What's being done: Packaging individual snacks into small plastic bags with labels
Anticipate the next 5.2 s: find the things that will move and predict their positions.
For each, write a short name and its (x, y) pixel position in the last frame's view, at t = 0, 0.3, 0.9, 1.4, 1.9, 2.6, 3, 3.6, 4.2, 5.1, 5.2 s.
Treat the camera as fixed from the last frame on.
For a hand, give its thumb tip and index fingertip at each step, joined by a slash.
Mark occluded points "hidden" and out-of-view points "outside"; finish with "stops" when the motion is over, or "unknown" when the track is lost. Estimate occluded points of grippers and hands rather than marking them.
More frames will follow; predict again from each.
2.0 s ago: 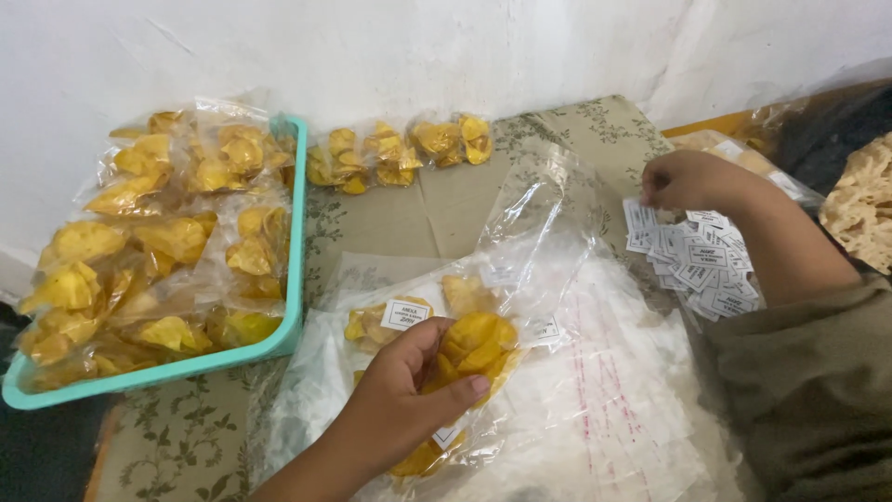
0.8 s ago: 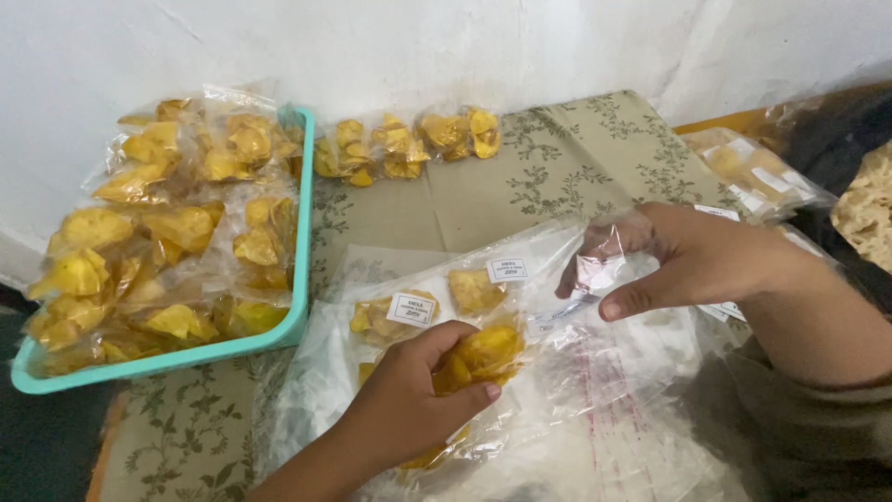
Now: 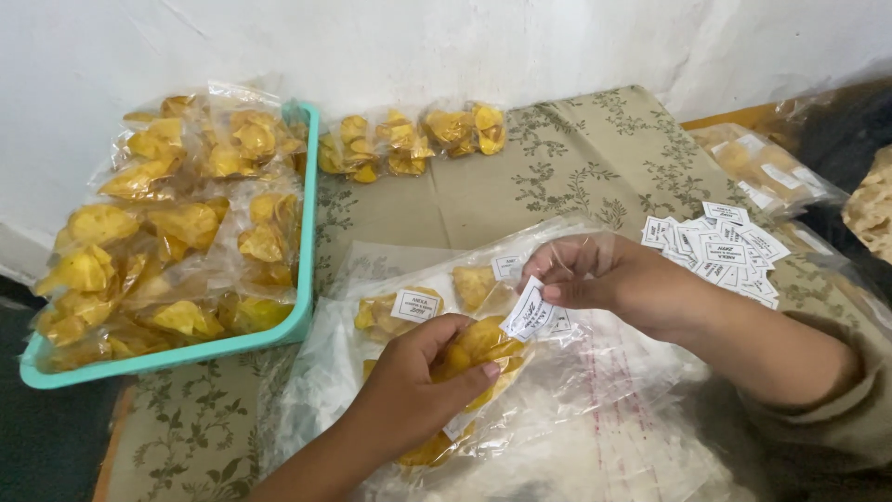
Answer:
small clear bag of yellow chips: (491, 344) (490, 344) (486, 339) (487, 340) (490, 328) (484, 351) (483, 346) (487, 344) (580, 257) (620, 289) (615, 279)
white printed paper label: (527, 310) (528, 318) (519, 323) (495, 343) (485, 326) (476, 365) (469, 352) (481, 353) (593, 243) (634, 260) (630, 250)
left hand: (496, 368)/(490, 353) (492, 363)/(493, 343) (498, 368)/(491, 337) (498, 366)/(489, 343) (480, 344)/(482, 312) (466, 331)/(464, 343) (456, 323)/(459, 328) (462, 334)/(462, 329) (490, 353)/(483, 325) (514, 394)/(497, 333) (514, 397)/(496, 331)
right hand: (544, 294)/(529, 283) (542, 321)/(534, 297) (528, 305)/(529, 303) (526, 314)/(506, 313) (614, 227)/(614, 154) (573, 252)/(570, 249) (542, 304)/(542, 312) (558, 284)/(561, 295) (610, 234)/(605, 233) (641, 258)/(619, 265) (640, 251)/(613, 253)

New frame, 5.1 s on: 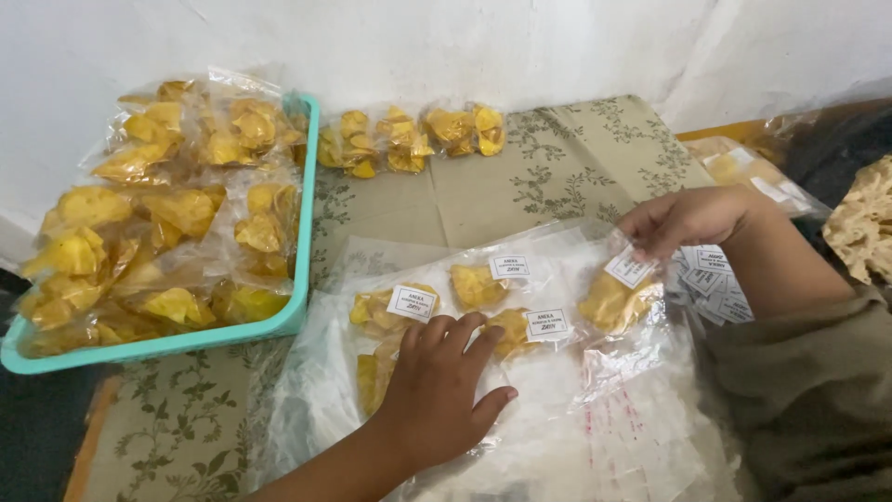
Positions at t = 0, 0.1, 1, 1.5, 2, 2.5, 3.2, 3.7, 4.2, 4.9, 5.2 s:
small clear bag of yellow chips: (617, 293) (613, 283) (584, 340) (575, 356) (569, 357) (540, 362) (538, 382) (540, 377) (540, 377) (518, 231) (565, 133)
white printed paper label: (631, 265) (628, 255) (609, 317) (605, 344) (602, 343) (567, 346) (557, 362) (560, 354) (560, 354) (533, 207) (622, 114)
large clear bag of snack packets: (463, 342) (463, 342) (463, 342) (465, 341) (467, 340) (468, 341) (469, 342) (477, 344) (472, 340) (465, 230) (500, 106)
left hand: (512, 393)/(497, 332) (511, 396)/(496, 330) (510, 395)/(496, 328) (511, 394)/(497, 330) (509, 397)/(494, 331) (525, 407)/(509, 327) (520, 413)/(521, 335) (524, 290)/(511, 256) (517, 225)/(508, 229) (402, 103)/(399, 107) (367, 53)/(339, 4)
right hand: (640, 263)/(617, 269) (639, 255)/(612, 257) (618, 305)/(597, 298) (612, 333)/(560, 333) (616, 325)/(563, 329) (568, 331)/(561, 316) (581, 305)/(549, 314) (676, 214)/(641, 210) (661, 266)/(629, 246) (569, 184)/(559, 195) (652, 82)/(648, 66)

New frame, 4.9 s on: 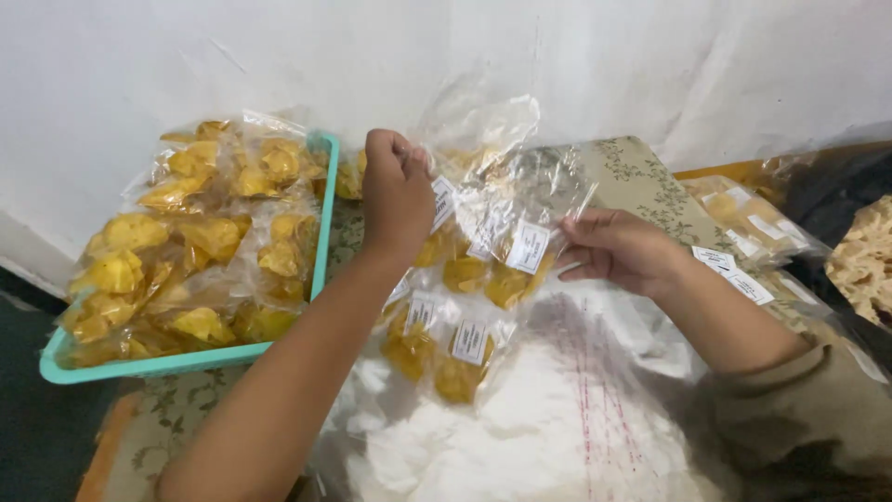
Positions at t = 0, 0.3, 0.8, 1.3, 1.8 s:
small clear bag of yellow chips: (516, 268) (548, 187) (544, 435) stops
white printed paper label: (527, 247) (567, 190) hidden hidden hidden
large clear bag of snack packets: (467, 265) (493, 162) (478, 404) (483, 407) (478, 392)
left hand: (412, 151)/(409, 154) (381, 124)/(360, 86) outside outside (385, 480)/(376, 423)
right hand: (565, 224)/(556, 234) (628, 141)/(625, 128) outside/(569, 497) (622, 489)/outside outside

